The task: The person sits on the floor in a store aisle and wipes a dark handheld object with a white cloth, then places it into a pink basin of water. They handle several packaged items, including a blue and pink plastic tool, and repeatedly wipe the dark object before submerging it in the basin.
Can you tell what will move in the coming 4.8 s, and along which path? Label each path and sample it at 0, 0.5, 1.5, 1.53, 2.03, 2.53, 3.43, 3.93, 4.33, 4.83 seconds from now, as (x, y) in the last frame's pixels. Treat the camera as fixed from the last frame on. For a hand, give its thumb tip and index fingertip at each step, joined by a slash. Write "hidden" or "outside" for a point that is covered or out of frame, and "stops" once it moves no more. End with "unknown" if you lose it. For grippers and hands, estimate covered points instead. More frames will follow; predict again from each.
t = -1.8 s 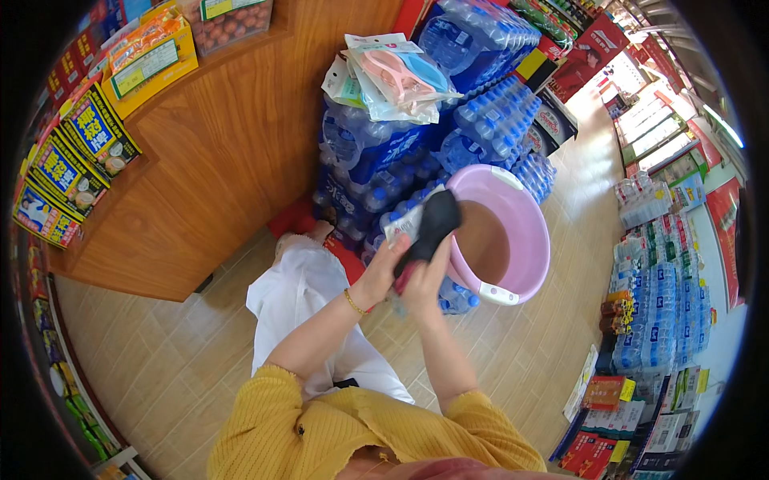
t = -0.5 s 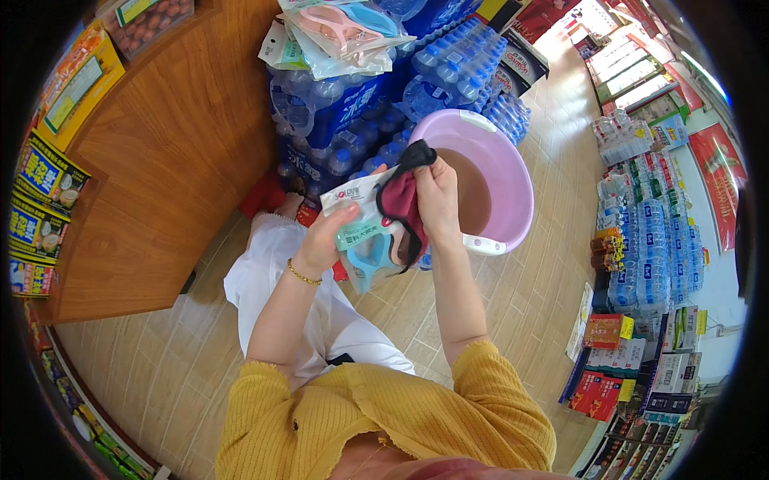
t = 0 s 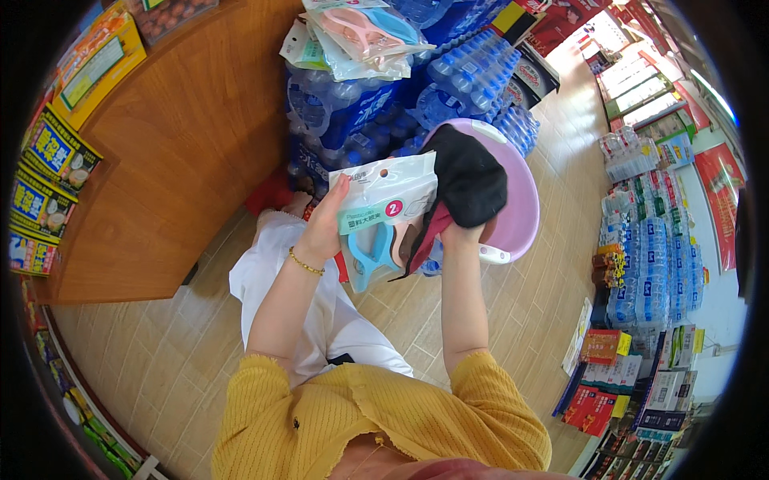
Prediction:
black and maroon cloth: (459, 186) (385, 215) (394, 236) (395, 232) (411, 217) (447, 214) (418, 205) (420, 227) (421, 223) (430, 208)
packet of blue and pink plastic clips: (382, 218) (368, 267) (404, 180) (404, 177) (395, 171) (417, 210) (402, 173) (385, 194) (387, 191) (392, 192)
left hand: (339, 176)/(372, 174) (382, 174)/(405, 175) (370, 171)/(412, 177) (369, 172)/(412, 177) (385, 174)/(417, 163) (420, 192)/(427, 166) (404, 200)/(404, 149) (408, 204)/(423, 161) (408, 203)/(424, 164) (416, 208)/(434, 177)
right hand: (474, 180)/(463, 159) (389, 196)/(396, 181) (372, 249)/(380, 206) (376, 243)/(385, 200) (399, 224)/(407, 181) (449, 194)/(452, 163) (408, 210)/(418, 179) (427, 205)/(426, 198) (428, 206)/(430, 206) (433, 190)/(440, 195)

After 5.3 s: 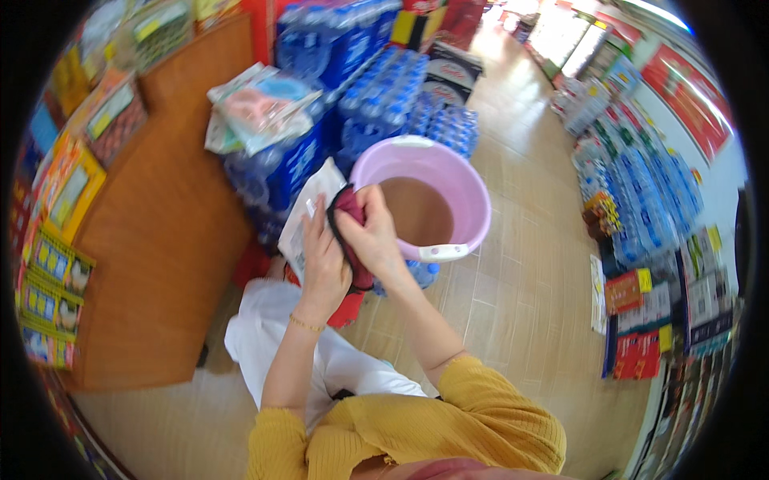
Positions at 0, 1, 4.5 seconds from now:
black and maroon cloth: (346, 228) (354, 245) (465, 277)
packet of blue and pink plastic clips: (306, 222) (316, 228) (426, 287)
left hand: (340, 246)/(343, 213) (360, 260)/(338, 209) unknown
right hand: (340, 215)/(357, 208) (353, 244)/(359, 208) (488, 257)/(473, 253)

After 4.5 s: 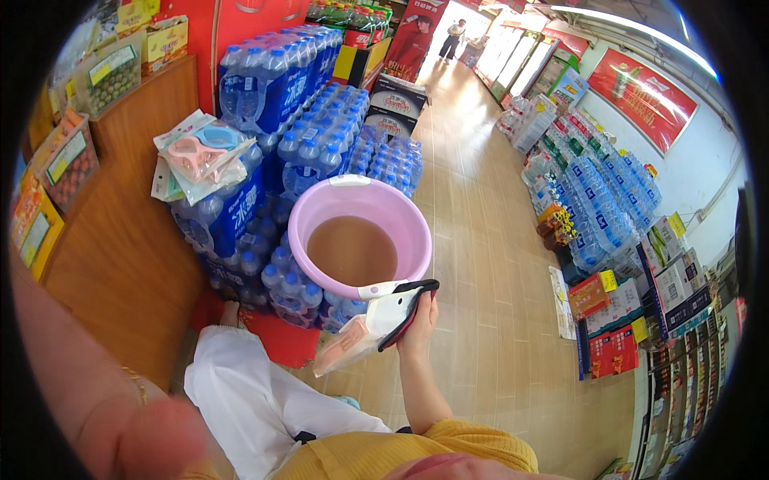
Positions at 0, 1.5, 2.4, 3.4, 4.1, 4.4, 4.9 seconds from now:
black and maroon cloth: (408, 312) (367, 319) (375, 303) (355, 298) (333, 309) (318, 303) (313, 301)
packet of blue and pink plastic clips: (370, 325) (339, 337) (348, 330) (333, 324) (314, 297) (304, 297) (325, 262)
right hand: (430, 291)/(415, 288) (378, 290)/(364, 293) (388, 281)/(373, 288) (350, 303)/(353, 274) (326, 334)/(329, 297) (321, 311)/(319, 273) (315, 319)/(305, 282)

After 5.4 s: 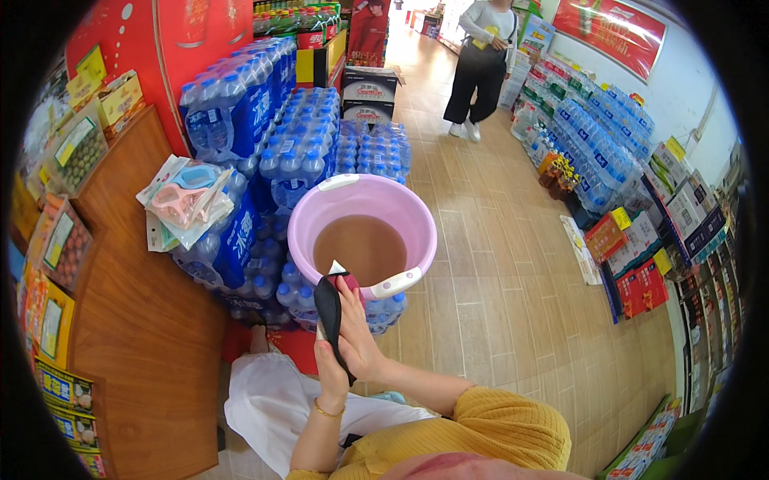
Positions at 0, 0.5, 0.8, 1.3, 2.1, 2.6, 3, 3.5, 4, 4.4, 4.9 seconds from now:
black and maroon cloth: (330, 316) (339, 304) (344, 327) (339, 307) (339, 305) (320, 313) (317, 293) (303, 315) (337, 294) (334, 292) (328, 318)
packet of blue and pink plastic clips: (333, 274) (341, 332) (324, 309) (317, 296) (320, 285) (296, 309) (311, 332) (269, 322) (263, 315) (262, 316) (242, 317)
left hand: (312, 340)/(325, 310) (349, 345)/(335, 310) (322, 336)/(319, 305) (335, 325)/(308, 286) (351, 316)/(325, 287) (302, 325)/(288, 288) (288, 336)/(304, 310) (237, 342)/(245, 303) (212, 364)/(222, 321) (261, 334)/(259, 317) (240, 337)/(242, 318)
right hand: (333, 337)/(322, 297) (337, 298)/(331, 267) (335, 322)/(335, 289) (336, 322)/(337, 288) (331, 302)/(326, 290) (334, 317)/(311, 300) (301, 291)/(294, 268) (301, 322)/(293, 285) (324, 288)/(326, 271) (325, 281)/(325, 284) (339, 302)/(316, 291)

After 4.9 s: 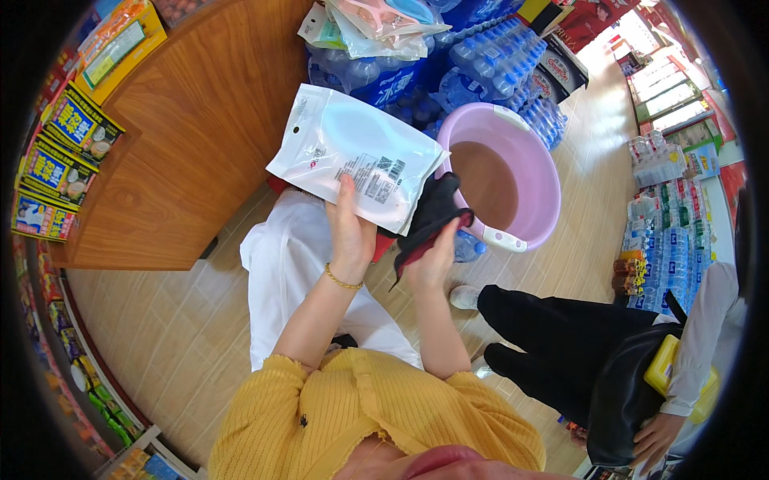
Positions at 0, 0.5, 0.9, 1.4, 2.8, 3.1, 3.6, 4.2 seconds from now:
black and maroon cloth: (431, 221) (426, 198) (444, 172) (461, 170) (420, 219) (424, 219) (460, 213) (480, 218)
packet of blue and pink plastic clips: (358, 158) (354, 163) (345, 158) (365, 165) (381, 152) (391, 151) (398, 147) (421, 160)
left hand: (343, 175)/(352, 159) (365, 199)/(359, 178) (345, 189)/(342, 168) (356, 184)/(358, 169) (361, 170)/(383, 157) (373, 169)/(395, 160) (404, 184)/(397, 159) (417, 193)/(413, 172)
right hand: (456, 217)/(439, 190) (430, 183)/(424, 169) (440, 157)/(431, 160) (459, 157)/(447, 157) (437, 202)/(437, 182) (446, 193)/(440, 180) (468, 180)/(470, 163) (492, 194)/(488, 181)

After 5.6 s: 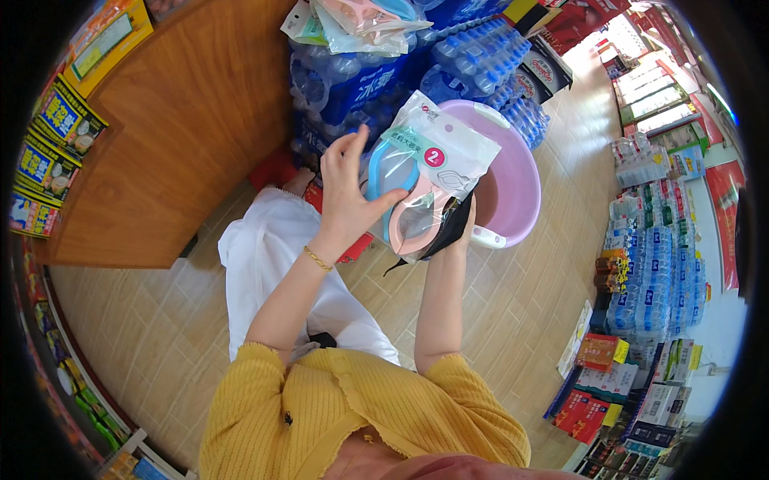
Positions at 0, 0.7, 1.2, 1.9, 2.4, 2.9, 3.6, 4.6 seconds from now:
black and maroon cloth: (452, 224) (442, 184) (457, 194) (453, 198) (401, 168) (432, 189) (429, 182) (415, 184)
packet of blue and pink plastic clips: (423, 176) (402, 199) (407, 206) (403, 209) (378, 213) (397, 210) (381, 202) (385, 186)
left hand: (393, 187)/(375, 137) (398, 218)/(392, 190) (393, 208)/(378, 153) (392, 168)/(395, 160) (373, 163)/(401, 166) (371, 178)/(396, 178) (386, 199)/(394, 177) (390, 208)/(398, 181)
right hand: (466, 181)/(456, 168) (451, 155)/(449, 150) (478, 157)/(460, 157) (472, 167)/(462, 159) (389, 189)/(410, 143) (447, 145)/(438, 137) (452, 169)/(456, 153) (414, 194)/(420, 170)

